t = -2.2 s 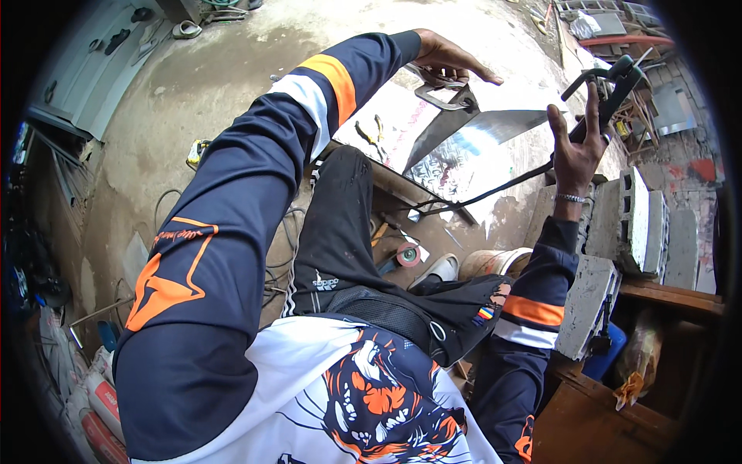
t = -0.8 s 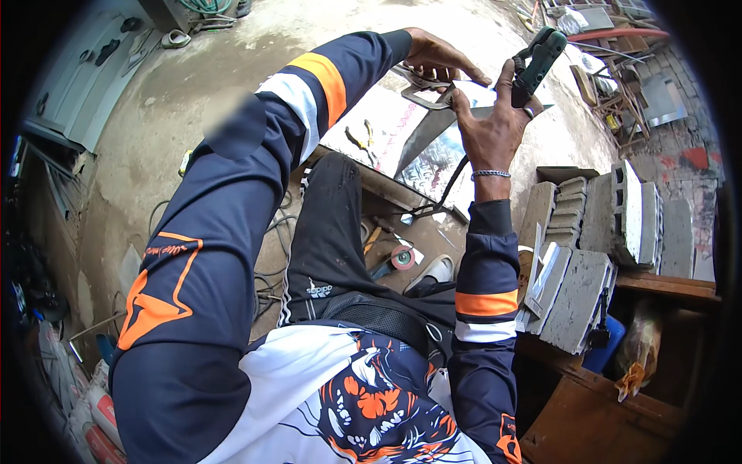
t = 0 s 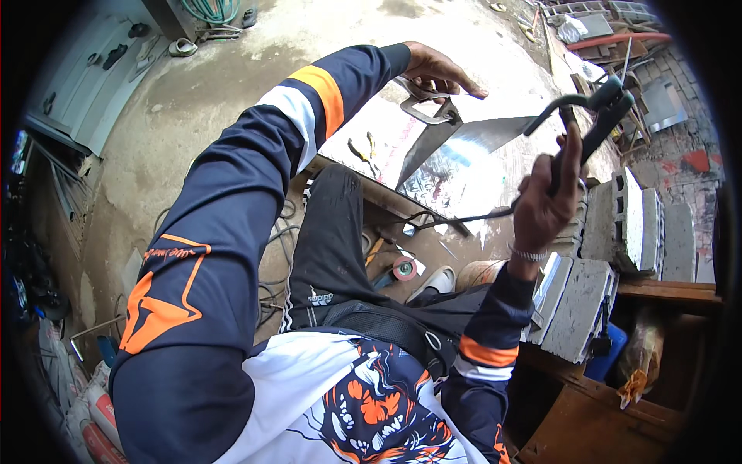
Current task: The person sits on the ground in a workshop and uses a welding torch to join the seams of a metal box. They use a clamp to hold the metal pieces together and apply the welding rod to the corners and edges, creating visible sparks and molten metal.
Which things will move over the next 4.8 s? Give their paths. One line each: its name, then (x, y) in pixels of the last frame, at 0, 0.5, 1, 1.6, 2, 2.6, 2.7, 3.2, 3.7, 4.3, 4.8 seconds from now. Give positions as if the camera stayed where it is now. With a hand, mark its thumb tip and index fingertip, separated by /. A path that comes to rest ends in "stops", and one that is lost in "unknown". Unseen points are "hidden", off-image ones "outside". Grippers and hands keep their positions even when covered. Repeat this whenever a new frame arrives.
green welding electrode holder with rod: (597, 116) (556, 304) (513, 362) (503, 371) (501, 353) (499, 352) (499, 352) (499, 356) (503, 345) (500, 342) (499, 334)
right hand: (540, 159)/(578, 132) (516, 335)/(564, 307) (499, 393)/(538, 367) (494, 404)/(530, 374) (495, 395)/(531, 361) (495, 394)/(529, 358) (496, 393)/(530, 361) (494, 397)/(531, 361) (497, 395)/(529, 358) (494, 395)/(531, 355) (493, 392)/(531, 348)

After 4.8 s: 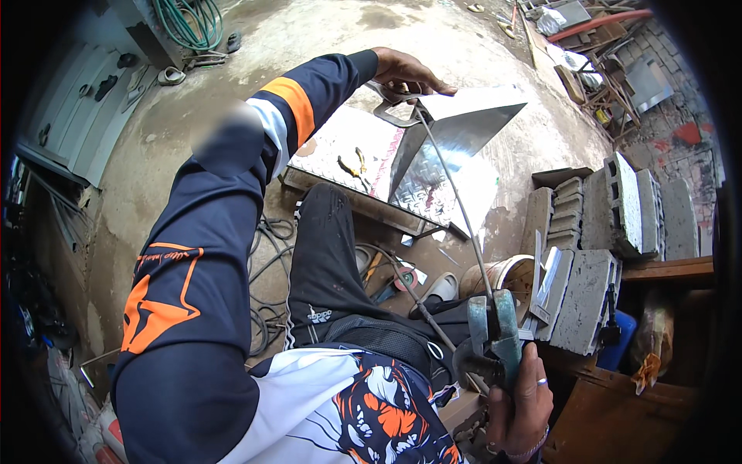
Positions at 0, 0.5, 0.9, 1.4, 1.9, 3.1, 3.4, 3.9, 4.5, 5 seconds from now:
green welding electrode holder with rod: (494, 336) (498, 336) (568, 349) (488, 256) (498, 240) (579, 326) (520, 350) (491, 359) (487, 342) (488, 340)
right hand: (494, 395)/(526, 347) (497, 397)/(535, 349) (560, 375)/(584, 345) (490, 279)/(505, 256) (492, 272)/(507, 248) (546, 365)/(584, 342) (497, 385)/(547, 355) (478, 397)/(517, 362) (478, 385)/(516, 345) (478, 383)/(517, 344)

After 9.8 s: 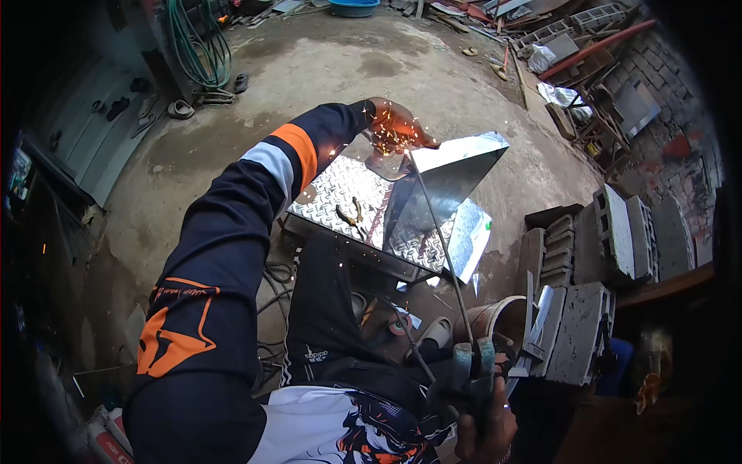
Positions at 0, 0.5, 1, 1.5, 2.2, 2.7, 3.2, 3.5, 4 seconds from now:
green welding electrode holder with rod: (470, 375) (475, 380) (470, 373) (462, 367) (521, 377) (549, 363) (549, 367) (548, 366) (540, 368)
right hand: (466, 415)/(494, 380) (469, 417)/(497, 383) (466, 414)/(491, 381) (461, 410)/(485, 375) (501, 409)/(543, 374) (528, 389)/(558, 367) (530, 394)/(562, 370) (529, 396)/(560, 373) (513, 400)/(547, 375)

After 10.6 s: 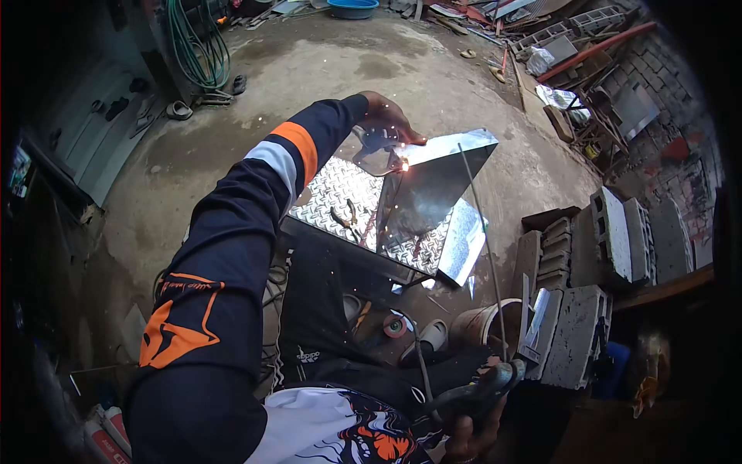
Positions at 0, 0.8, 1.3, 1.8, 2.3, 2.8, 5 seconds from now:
green welding electrode holder with rod: (485, 389) (534, 350) (559, 247) (533, 180) (513, 193) (511, 196) (500, 202)
metal locking C-clamp: (376, 154) (369, 159) (374, 166) (391, 176) (395, 180) stops
left hand: (418, 141)/(401, 146) (416, 144)/(393, 154) (424, 151)/(392, 156) (437, 164)/(402, 165) (427, 156)/(411, 164) (373, 149)/(385, 137) (378, 146)/(387, 138)
right hand: (472, 416)/(509, 382) (514, 381)/(535, 358) (518, 267)/(522, 248) (476, 153)/(517, 178) (472, 162)/(487, 175) (475, 166)/(488, 182) (474, 165)/(474, 183)

